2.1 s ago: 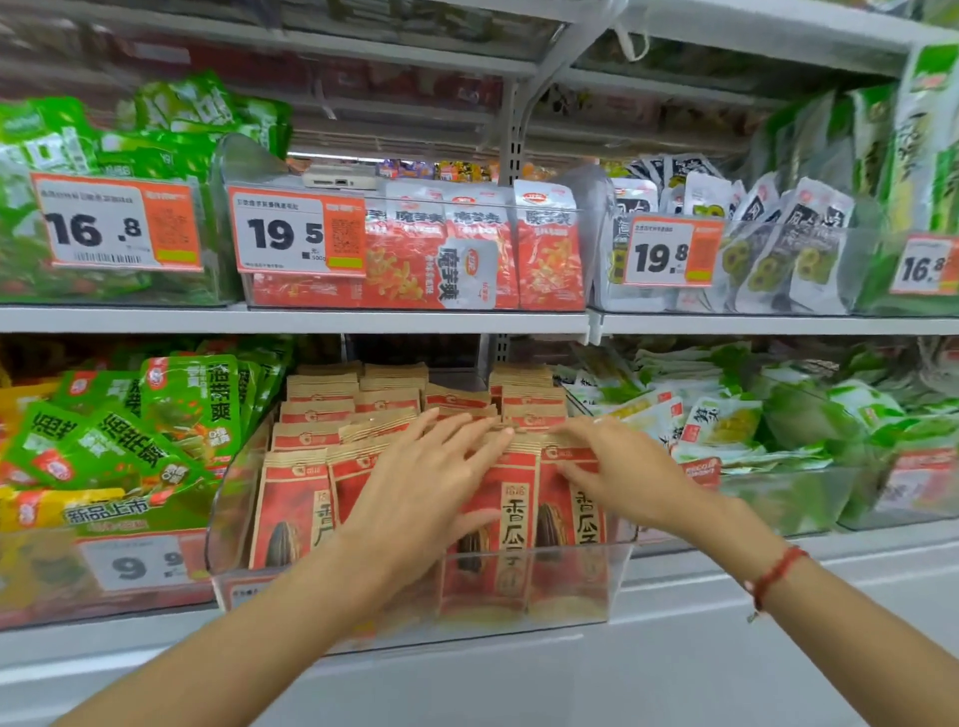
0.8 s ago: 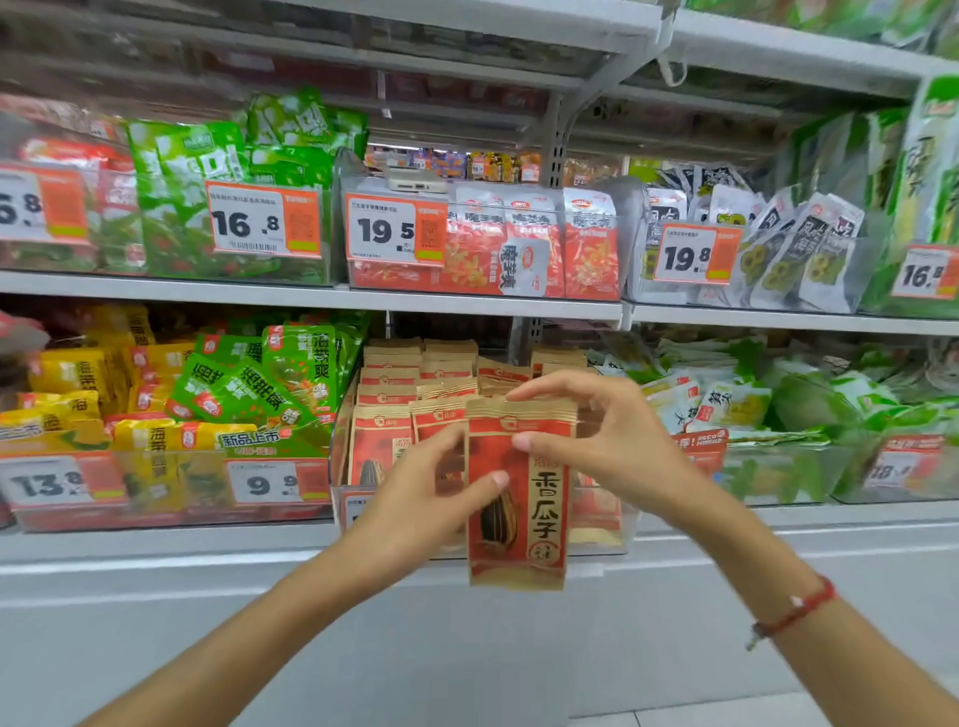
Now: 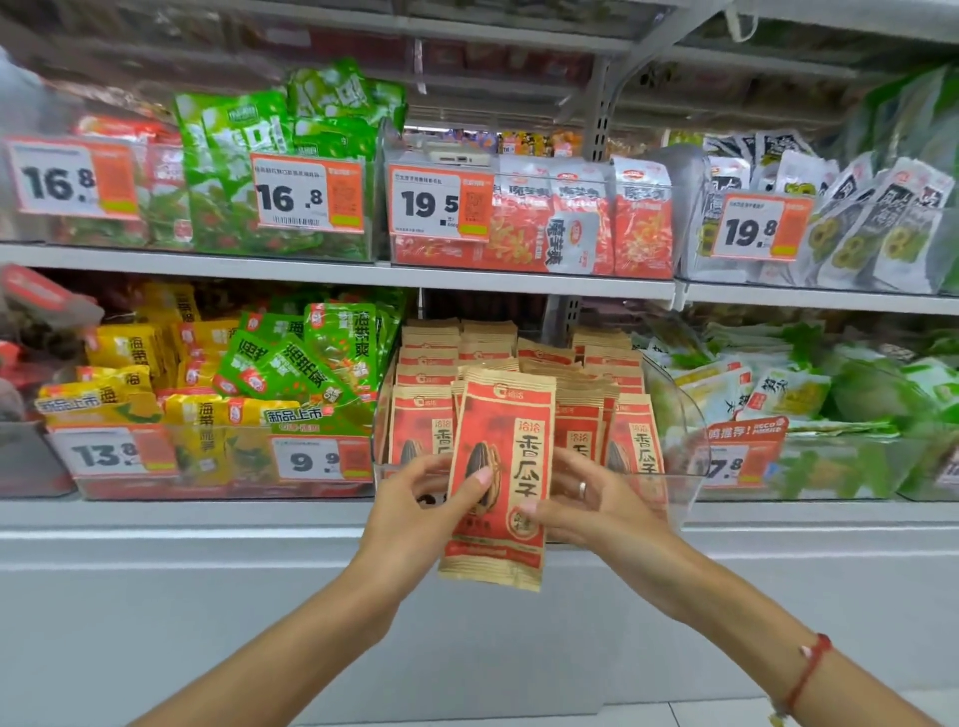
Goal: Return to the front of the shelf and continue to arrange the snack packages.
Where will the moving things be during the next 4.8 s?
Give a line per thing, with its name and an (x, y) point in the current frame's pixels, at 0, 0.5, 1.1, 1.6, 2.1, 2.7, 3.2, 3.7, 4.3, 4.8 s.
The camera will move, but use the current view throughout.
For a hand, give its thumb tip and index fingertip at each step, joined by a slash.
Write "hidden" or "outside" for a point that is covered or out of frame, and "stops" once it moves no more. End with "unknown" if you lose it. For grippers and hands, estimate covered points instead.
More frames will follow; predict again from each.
bunch of red sunflower seed packets: (499, 477) (493, 522) (469, 464) (463, 495) (484, 479) (438, 453) (477, 456) (464, 453) (690, 312) (649, 459)
left hand: (491, 469)/(480, 453) (526, 506)/(504, 463) (502, 452)/(467, 426) (454, 467)/(457, 465) (489, 487)/(483, 446) (475, 449)/(408, 412) (442, 458)/(421, 440) (443, 442)/(455, 418) (546, 340)/(561, 328) (573, 427)/(564, 390)
right hand: (514, 500)/(513, 447) (522, 495)/(498, 484) (486, 515)/(489, 448) (490, 516)/(507, 444) (483, 506)/(479, 481) (468, 500)/(477, 454) (510, 465)/(509, 440) (491, 497)/(483, 450) (721, 287)/(719, 265) (660, 429)/(655, 407)

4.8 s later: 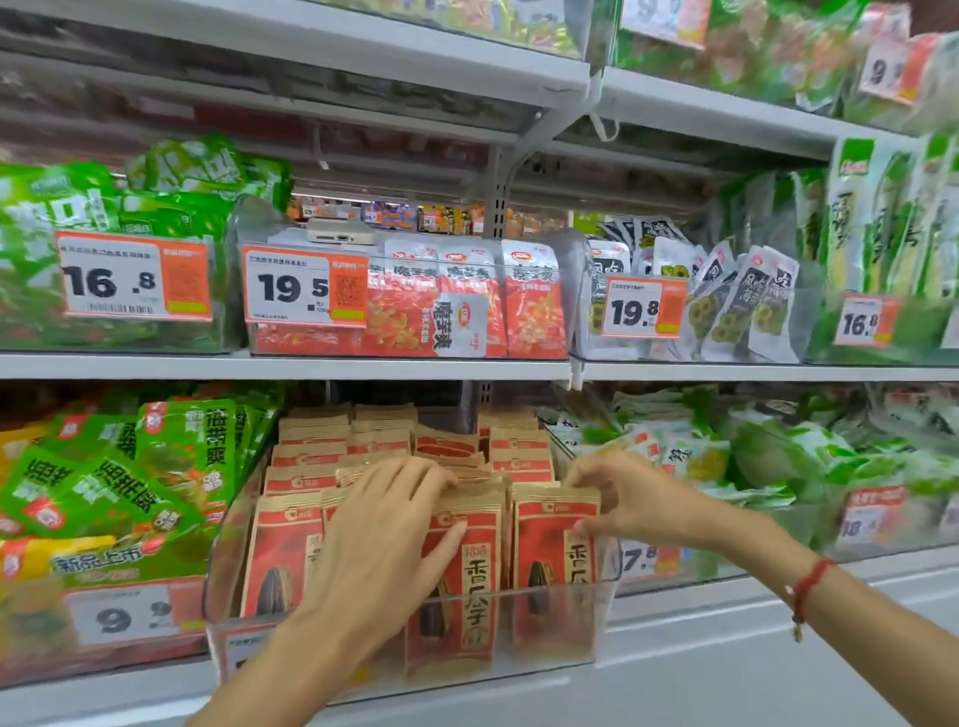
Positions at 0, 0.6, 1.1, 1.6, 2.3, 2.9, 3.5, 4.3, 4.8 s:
bunch of red sunflower seed packets: (554, 567) (565, 603) stops
bunch of red sunflower seed packets: (532, 579) (532, 579) (520, 510) (597, 480) outside (319, 685) outside (299, 659) (352, 653)
left hand: (466, 538)/(456, 492) (480, 533)/(492, 469) (470, 566)/(481, 492) (447, 546)/(449, 465) (338, 665)/(355, 648) (310, 632)/(311, 620) outside/(369, 631) (374, 669)/(281, 560) (328, 648)/(336, 618)
right hand: (565, 528)/(557, 502) (535, 504)/(548, 532) (556, 531)/(553, 528) (633, 406)/(601, 374) (405, 626)/(394, 599) outside/(352, 639) (389, 673)/(364, 635) outside/(344, 624) (424, 639)/(415, 589)

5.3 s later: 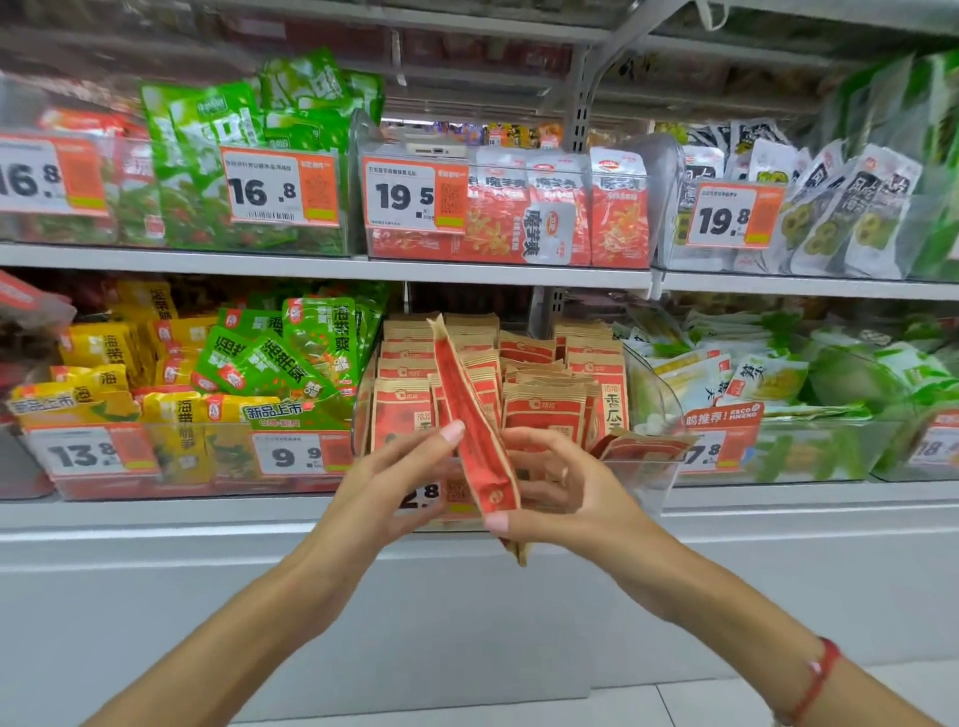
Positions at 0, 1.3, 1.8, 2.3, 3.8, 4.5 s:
bunch of red sunflower seed packets: (478, 436) (478, 443) (448, 440) (516, 472) (618, 434) (618, 434)
bunch of red sunflower seed packets: (599, 393) (599, 393) (599, 393) (599, 393) (595, 383) (643, 356)
left hand: (462, 435)/(478, 435) (453, 472)/(431, 444) (450, 450)/(467, 439) (475, 456)/(497, 421) (568, 410)/(569, 351) (569, 400)/(572, 352)
right hand: (480, 528)/(490, 429) (519, 457)/(523, 406) (465, 497)/(461, 501) (531, 449)/(509, 420) (594, 350)/(583, 334) (657, 335)/(645, 318)

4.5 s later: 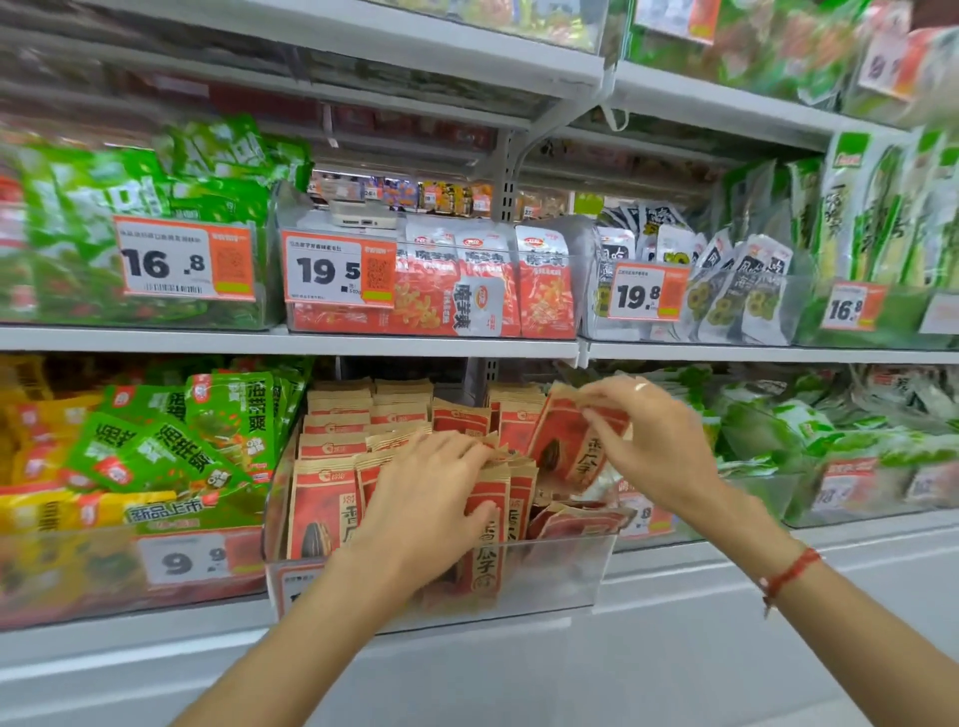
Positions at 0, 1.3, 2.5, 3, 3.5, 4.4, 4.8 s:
bunch of red sunflower seed packets: (575, 441) (426, 638) (388, 538) (359, 557) (392, 612) (407, 549) (427, 486)
left hand: (504, 485)/(506, 431) (481, 697)/(412, 587) (380, 556)/(367, 538) (371, 555)/(372, 539) (391, 647)/(409, 558) (391, 563)/(378, 514) (395, 552)/(338, 494)
right hand: (588, 412)/(575, 395) (441, 554)/(444, 564) (438, 555)/(416, 534) (365, 668)/(397, 524) (409, 581)/(398, 548) (441, 578)/(426, 547) (457, 555)/(468, 487)

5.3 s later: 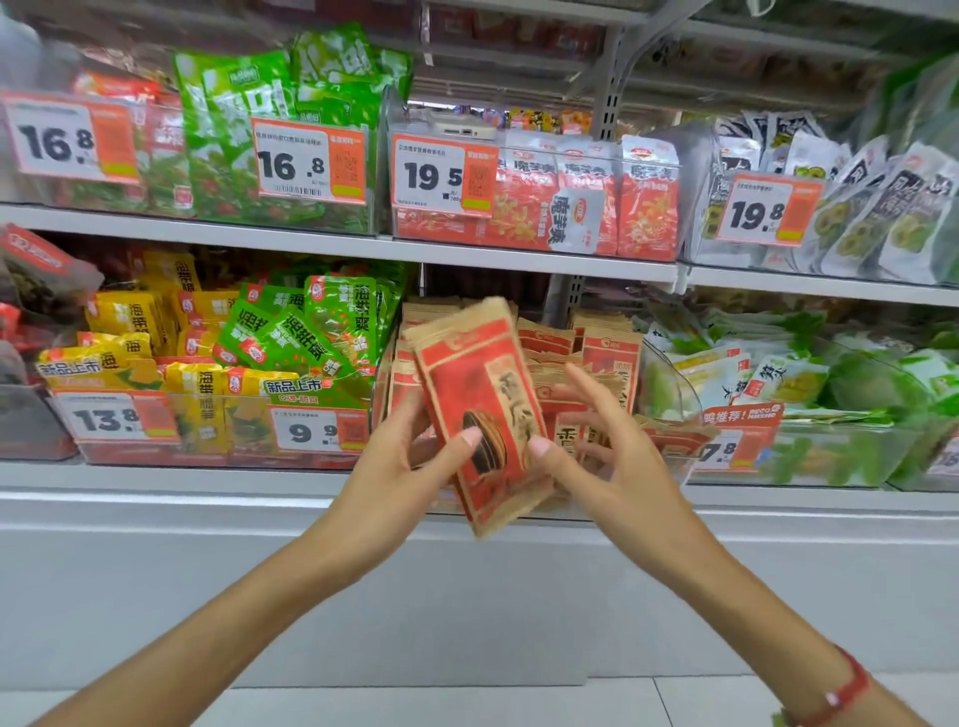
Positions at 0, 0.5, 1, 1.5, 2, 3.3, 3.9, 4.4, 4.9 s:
bunch of red sunflower seed packets: (481, 415) (551, 458) (756, 307) (666, 346) (636, 427) (647, 415) hidden hidden hidden
bunch of red sunflower seed packets: (611, 367) (611, 367) (611, 367) (611, 367) (611, 367) (693, 302) (521, 469) (510, 499) (503, 523)
left hand: (480, 423)/(482, 381) (490, 468)/(508, 425) (570, 391)/(575, 346) (581, 397)/(555, 372) (585, 404)/(565, 375) (585, 382)/(576, 314) (499, 450)/(492, 449) (549, 506)/(482, 437) (505, 504)/(526, 480)
right hand: (523, 441)/(549, 358) (557, 472)/(560, 415) (767, 323)/(795, 315) (673, 327)/(669, 320) (620, 405)/(610, 401) (723, 280)/(720, 263) (559, 386)/(558, 370) (533, 421)/(533, 419) (511, 446)/(487, 452)

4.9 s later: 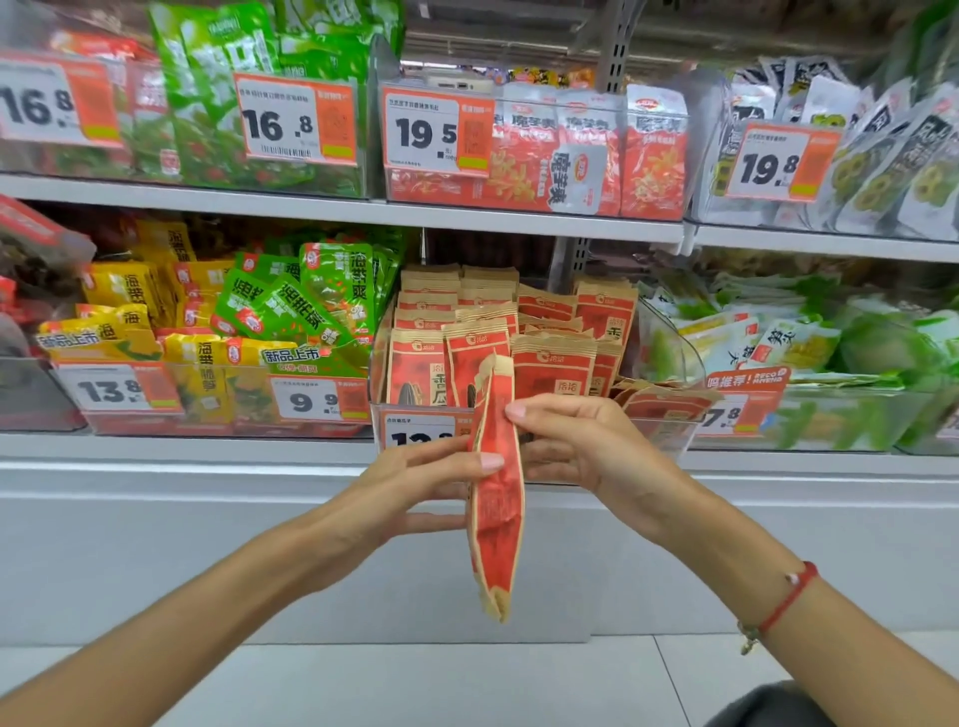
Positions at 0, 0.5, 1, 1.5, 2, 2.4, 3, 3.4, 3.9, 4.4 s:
bunch of red sunflower seed packets: (496, 484) (444, 391) (448, 429) (465, 388) (487, 466) (434, 395) (456, 376) (433, 366) (502, 375) (744, 294)
left hand: (500, 466)/(522, 444) (473, 379)/(445, 359) (454, 406)/(456, 409) (466, 403)/(463, 391) (490, 483)/(485, 412) (462, 403)/(403, 353) (432, 388)/(412, 366) (441, 369)/(464, 373) (452, 385)/(473, 347) (517, 377)/(526, 323)
right hand: (506, 410)/(484, 417) (480, 415)/(470, 393) (505, 404)/(501, 382) (473, 456)/(479, 387) (507, 413)/(494, 398) (437, 458)/(454, 386) (504, 392)/(496, 367) (475, 413)/(457, 389) (519, 365)/(526, 306) (770, 299)/(764, 277)

